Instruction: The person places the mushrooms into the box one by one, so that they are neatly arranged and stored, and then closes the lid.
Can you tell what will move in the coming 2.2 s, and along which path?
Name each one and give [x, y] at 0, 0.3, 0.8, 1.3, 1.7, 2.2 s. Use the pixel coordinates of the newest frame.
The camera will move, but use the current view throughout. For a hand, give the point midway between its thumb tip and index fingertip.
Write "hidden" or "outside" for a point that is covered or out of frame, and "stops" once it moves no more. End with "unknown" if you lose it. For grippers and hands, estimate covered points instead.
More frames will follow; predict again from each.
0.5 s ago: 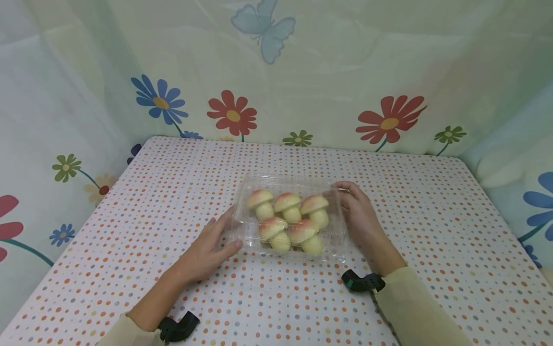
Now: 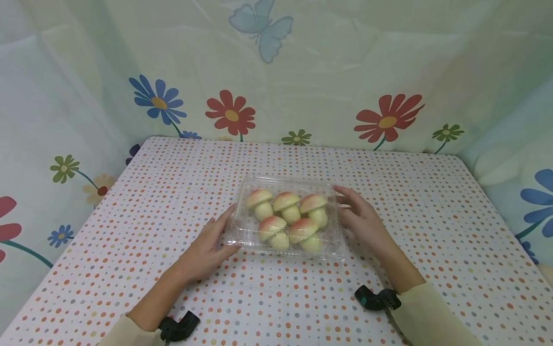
right hand: [348, 196] [352, 209] [351, 232] [352, 229] stops

